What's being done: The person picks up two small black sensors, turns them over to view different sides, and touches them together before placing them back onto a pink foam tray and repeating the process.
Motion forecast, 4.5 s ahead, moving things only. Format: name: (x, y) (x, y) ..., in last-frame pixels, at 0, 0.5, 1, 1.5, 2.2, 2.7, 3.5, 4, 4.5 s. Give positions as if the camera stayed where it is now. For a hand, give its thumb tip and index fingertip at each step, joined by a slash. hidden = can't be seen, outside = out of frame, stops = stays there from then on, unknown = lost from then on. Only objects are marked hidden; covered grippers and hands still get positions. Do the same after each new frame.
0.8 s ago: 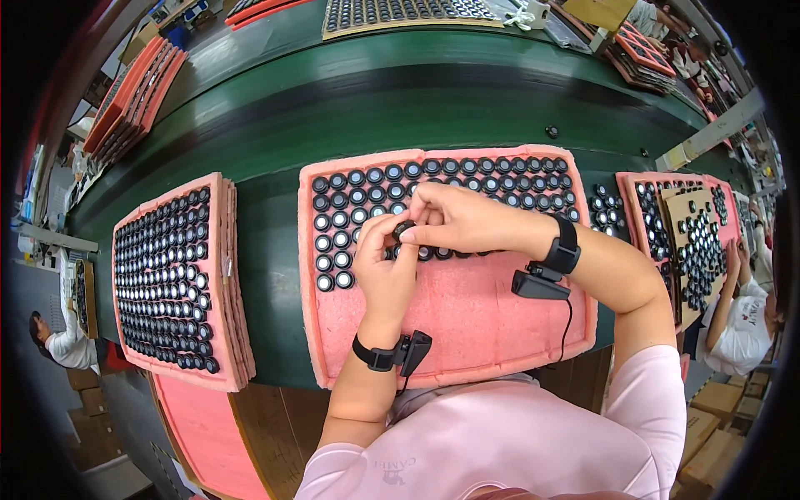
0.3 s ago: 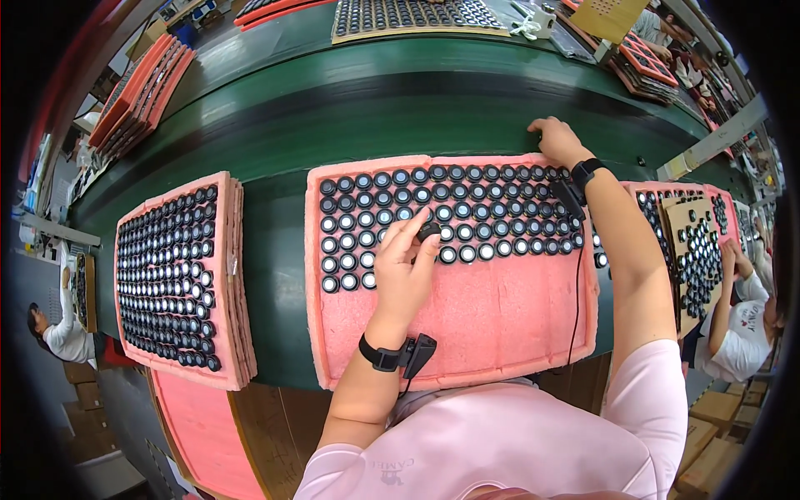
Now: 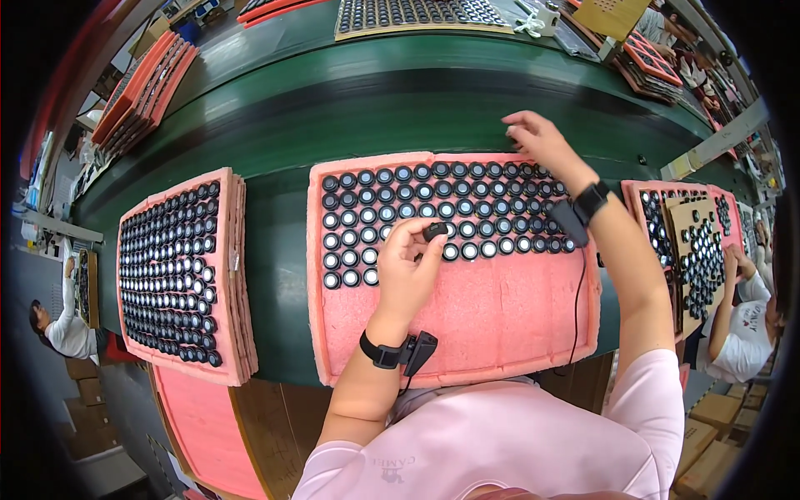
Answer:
small round black sensor: (435, 230) (455, 257) (470, 263) (474, 265) (473, 269) (473, 272) hidden hidden hidden
small round black sensor: (527, 209) (496, 263) (512, 257) (508, 259) (508, 262) (508, 265) hidden hidden hidden
left hand: (440, 239)/(433, 217) (461, 264)/(459, 244) (469, 278)/(465, 239) (472, 283)/(469, 242) (477, 277)/(474, 249) (475, 280)/(476, 258) (480, 282)/(479, 268) (479, 281)/(473, 258) (458, 268)/(448, 241)
right hand: (510, 129)/(505, 124) (487, 278)/(485, 254) (498, 280)/(509, 250) (496, 281)/(506, 252) (499, 278)/(506, 257) (497, 279)/(503, 262) (497, 282)/(501, 266) (494, 283)/(499, 260) (490, 282)/(491, 263)

